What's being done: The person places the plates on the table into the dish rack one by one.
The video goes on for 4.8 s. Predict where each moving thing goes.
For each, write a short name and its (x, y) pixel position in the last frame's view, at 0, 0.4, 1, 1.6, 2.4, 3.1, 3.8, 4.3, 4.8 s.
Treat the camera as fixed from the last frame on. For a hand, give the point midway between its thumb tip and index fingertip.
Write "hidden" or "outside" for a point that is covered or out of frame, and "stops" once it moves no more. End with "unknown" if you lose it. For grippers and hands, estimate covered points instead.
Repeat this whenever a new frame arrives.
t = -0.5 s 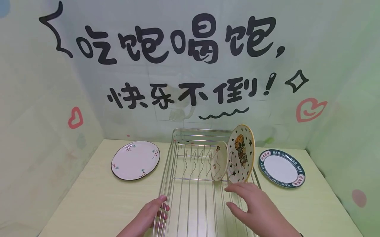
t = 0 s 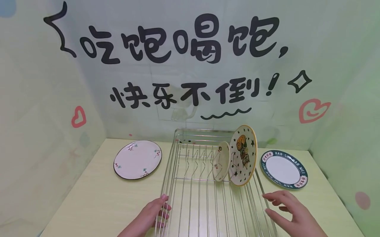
left hand: (167, 194) (166, 194) (167, 194) (166, 192) (143, 168) (115, 155) (118, 164) (118, 167) (119, 164)
right hand: (257, 199) (265, 193) (251, 202) stops

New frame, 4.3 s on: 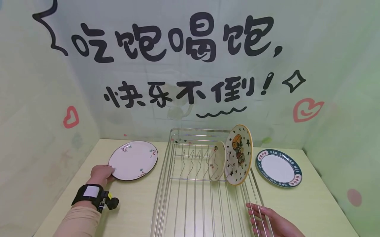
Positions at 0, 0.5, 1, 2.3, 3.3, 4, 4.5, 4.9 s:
white floral plate with dark rim: (133, 161) (133, 159) (131, 155) (164, 168) (188, 199) (194, 207) stops
left hand: (112, 168) (113, 165) (111, 162) (136, 164) (158, 179) (163, 188) stops
right hand: (248, 201) (248, 201) (247, 201) (247, 201) (246, 200) (246, 200) (260, 193) (256, 189)

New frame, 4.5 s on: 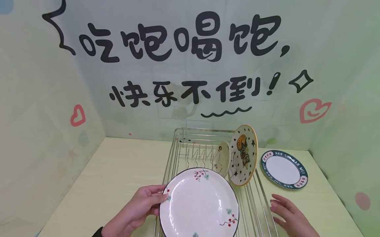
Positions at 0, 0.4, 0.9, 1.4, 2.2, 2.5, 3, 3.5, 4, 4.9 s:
white floral plate with dark rim: (199, 207) (198, 205) (199, 205) (200, 203) (204, 204) (207, 205) (219, 203) (236, 196) (259, 181) (233, 146)
left hand: (167, 188) (166, 188) (167, 187) (167, 186) (170, 188) (171, 188) (155, 181) (156, 190) (164, 196) (164, 197)
right hand: (266, 194) (262, 190) (230, 200) (227, 202) (229, 201) (232, 204) (244, 196) (264, 188) (284, 175) (250, 137)

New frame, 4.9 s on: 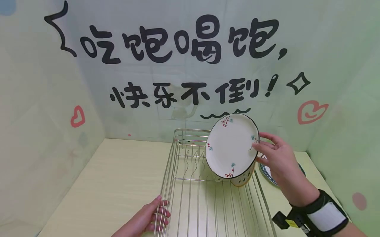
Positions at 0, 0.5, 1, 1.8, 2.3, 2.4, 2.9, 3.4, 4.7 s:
white floral plate with dark rim: (232, 146) (223, 146) (226, 141) (222, 145) (218, 147) (217, 147) (213, 145) (210, 145) (209, 150)
right hand: (249, 137) (239, 136) (239, 132) (232, 133) (228, 134) (226, 134) (219, 134) (216, 134) (213, 140)

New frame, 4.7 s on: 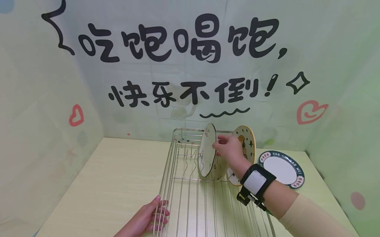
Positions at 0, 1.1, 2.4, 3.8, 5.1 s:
right hand: (212, 140) (214, 149) (223, 183) (275, 197) (304, 185)

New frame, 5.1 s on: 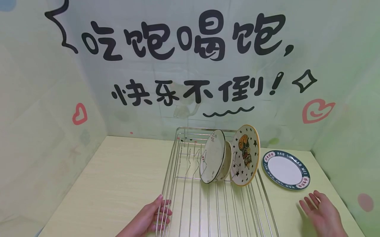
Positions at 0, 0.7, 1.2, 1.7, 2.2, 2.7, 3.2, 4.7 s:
teal-rimmed plate with lettering: (286, 169) (286, 169) (286, 169) (286, 169) (286, 170) (286, 170) (286, 169) (296, 162)
right hand: (309, 186) (308, 177) (306, 174) (298, 173) (299, 180) (296, 183) (297, 182) (311, 169)

